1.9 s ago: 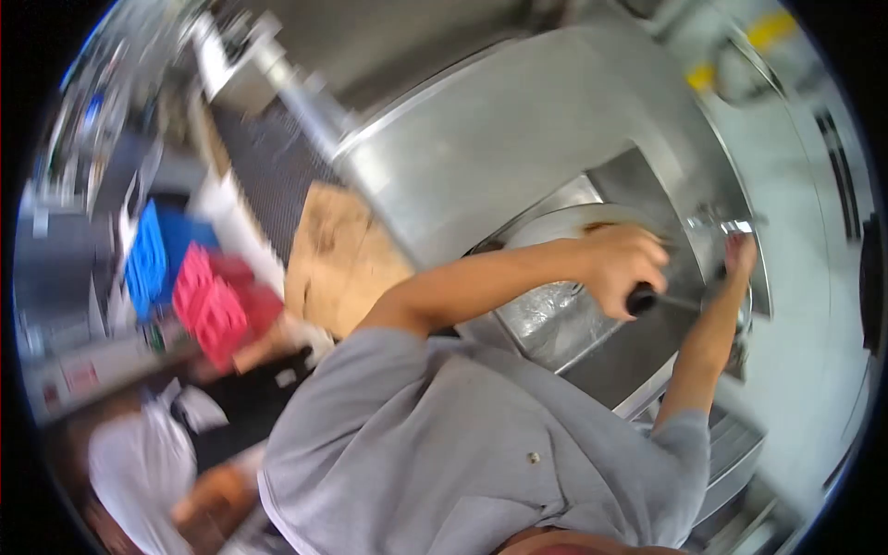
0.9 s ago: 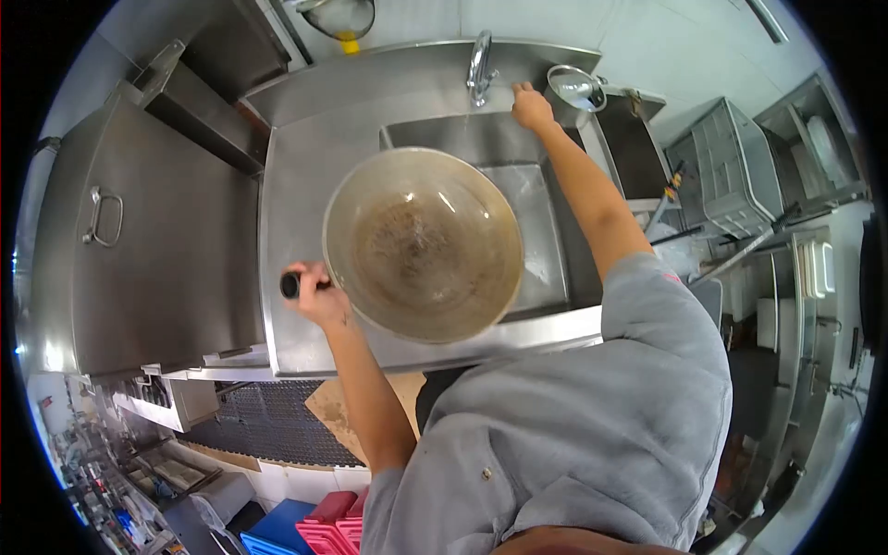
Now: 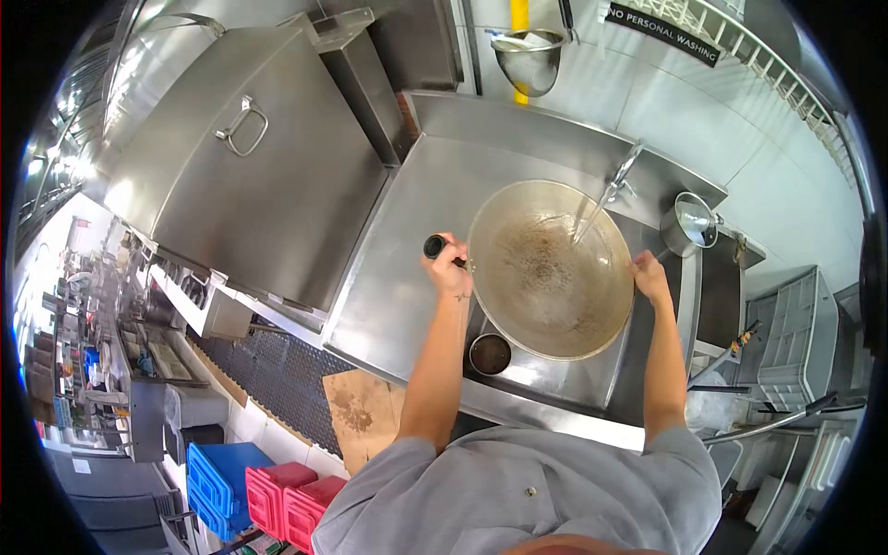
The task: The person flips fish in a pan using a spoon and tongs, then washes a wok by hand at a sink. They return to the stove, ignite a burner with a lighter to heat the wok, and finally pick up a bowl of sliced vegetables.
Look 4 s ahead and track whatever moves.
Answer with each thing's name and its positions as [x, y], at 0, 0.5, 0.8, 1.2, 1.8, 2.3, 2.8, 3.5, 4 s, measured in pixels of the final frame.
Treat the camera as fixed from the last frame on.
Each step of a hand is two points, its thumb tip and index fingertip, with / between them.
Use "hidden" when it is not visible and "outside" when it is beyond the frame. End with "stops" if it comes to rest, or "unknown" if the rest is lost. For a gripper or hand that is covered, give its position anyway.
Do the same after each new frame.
large metal wok with black handle: [551, 271] [572, 276] [579, 275] [576, 277] [544, 291] [516, 284] [356, 328] [260, 490] [223, 446]
chrome faucet lever: [627, 189] [627, 189] [627, 189] [627, 189] [627, 189] [627, 189] [630, 181] [594, 208] [594, 208]
left hand: [454, 247]/[450, 242] [474, 245]/[469, 240] [480, 250]/[476, 248] [482, 255]/[476, 256] [556, 271]/[534, 262] [501, 315]/[478, 315] [265, 448]/[245, 450] [236, 527]/[235, 530] [198, 479]/[199, 484]
right hand: [627, 261]/[636, 267] [649, 281]/[657, 285] [659, 281]/[663, 283] [653, 281]/[656, 281] [584, 296]/[581, 300] [634, 233]/[641, 229] [627, 179]/[628, 179] [458, 312]/[451, 306] [299, 396]/[293, 395]

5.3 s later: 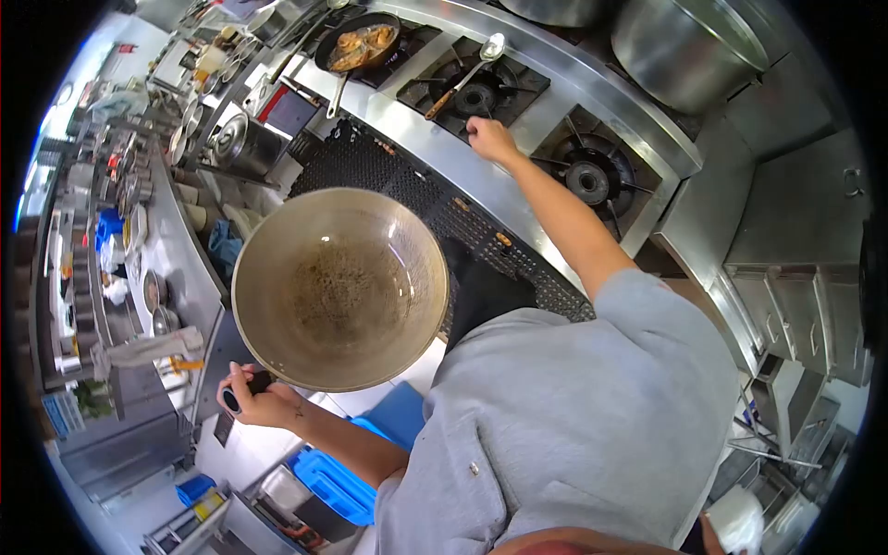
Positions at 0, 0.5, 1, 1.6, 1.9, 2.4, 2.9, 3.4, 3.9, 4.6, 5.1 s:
large metal wok with black handle: [341, 289] [305, 129] [429, 74] [452, 79] [465, 73] [455, 69] [451, 69] [462, 72] [473, 71] stops
metal serving spoon with wooden handle: [466, 76] [465, 64] [536, 107] [563, 165] [567, 140] [579, 120] stops
left hand: [234, 366]/[237, 379] [184, 157]/[188, 162] [335, 34]/[328, 39] [391, 131]/[384, 127] [418, 130]/[410, 126] [379, 148]/[382, 158] [383, 144]/[399, 152] [267, 241]/[275, 245] [102, 400]/[104, 403] [93, 222]/[89, 222] [90, 229]/[89, 231]
right hand: [473, 136]/[472, 132] [437, 99]/[451, 104] [505, 173]/[506, 174] [522, 204]/[525, 211] [536, 178]/[546, 188] [452, 148]/[464, 140] [373, 119]/[375, 108] [391, 142]/[378, 100] [253, 200]/[252, 192] [250, 198]/[253, 188] [229, 146]/[233, 137]

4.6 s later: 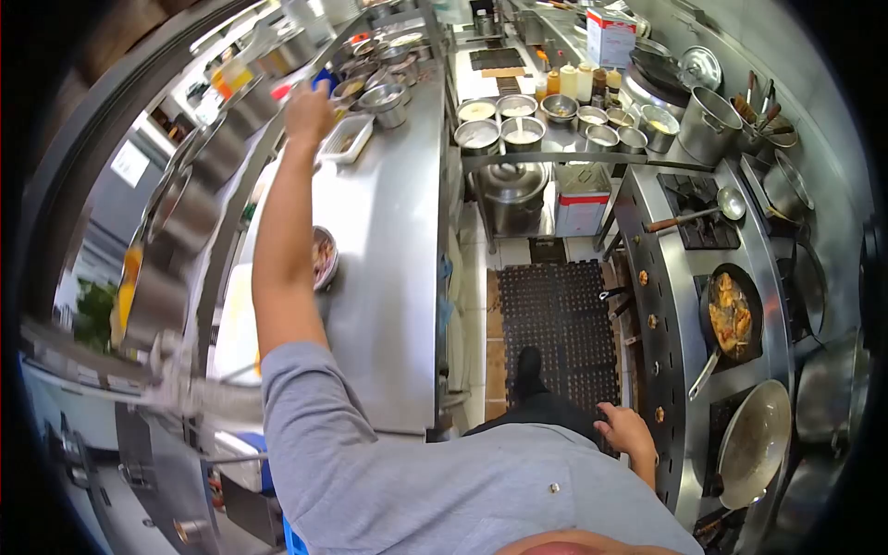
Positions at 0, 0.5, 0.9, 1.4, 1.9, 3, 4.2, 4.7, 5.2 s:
red and yellow long-neck lighter: hidden [275, 91] [437, 187] [705, 420] [682, 451] [718, 434] [318, 67] hidden hidden
left hand: [328, 98]/[322, 89] [305, 87]/[300, 87] unknown
right hand: [601, 422]/[606, 406] [622, 316]/[627, 303] unknown

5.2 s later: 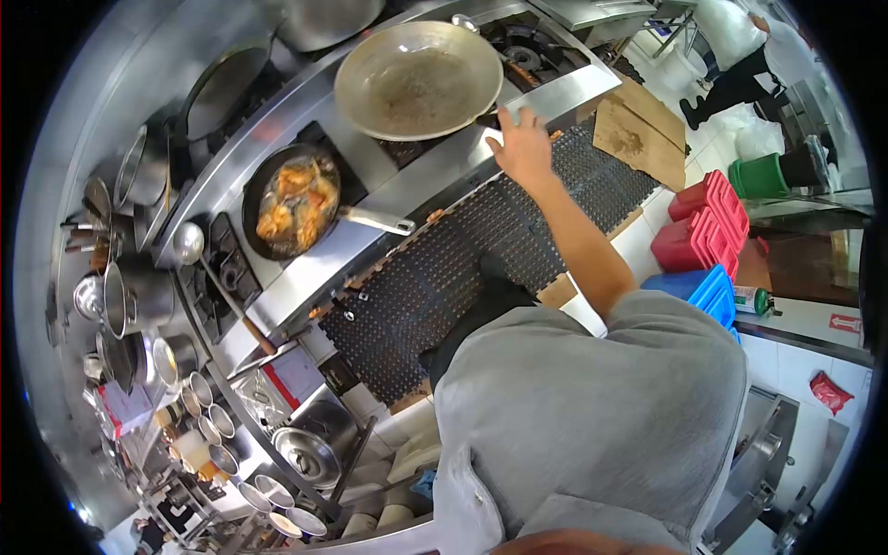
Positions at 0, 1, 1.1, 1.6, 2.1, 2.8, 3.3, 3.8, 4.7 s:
large metal wok with black handle: [419, 80] [420, 83] [418, 85] [448, 79] [525, 52] [589, 22] [481, 54] [419, 82] [409, 82]
left hand: [274, 539]/outside [479, 115]/[497, 118] [481, 111]/[489, 113] [542, 170]/[536, 168] [593, 171]/[577, 155] [603, 171]/[585, 158] [558, 164]/[553, 157] [478, 115]/[483, 119] [485, 177]/[507, 185]
right hand: [493, 130]/[500, 108] [574, 162]/[571, 153] [583, 167]/[579, 159] [636, 195]/[633, 188] [645, 195]/[643, 191] [628, 217]/[624, 212] [628, 226]/[625, 222] [633, 231]/[632, 229] [599, 198]/[596, 199]

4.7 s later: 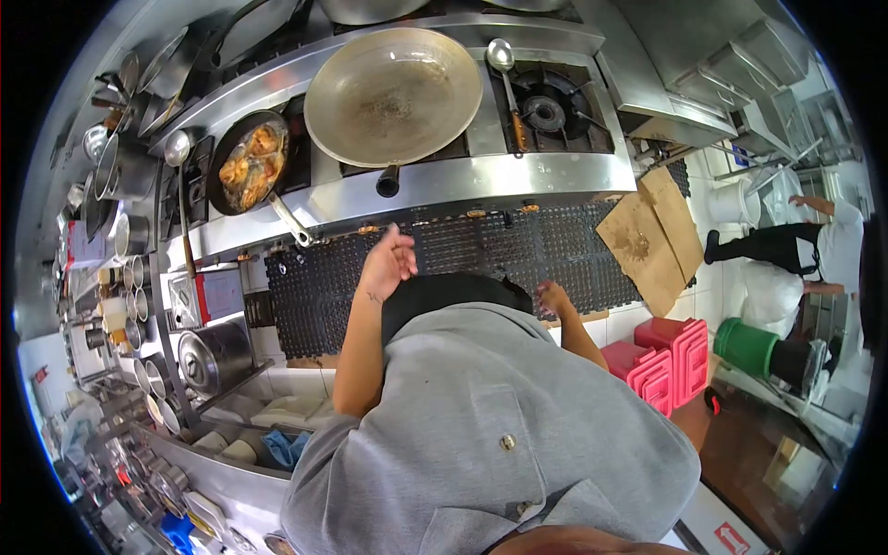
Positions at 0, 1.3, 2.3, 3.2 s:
perforated steel bowl of sliced vegetables: [277, 544] outside outside [247, 393]
left hand: [388, 228]/[409, 245] outside outside [275, 417]/[267, 416]
right hand: [538, 293]/[535, 291] [430, 284]/[431, 280] [393, 307]/[391, 301] [511, 253]/[512, 254]

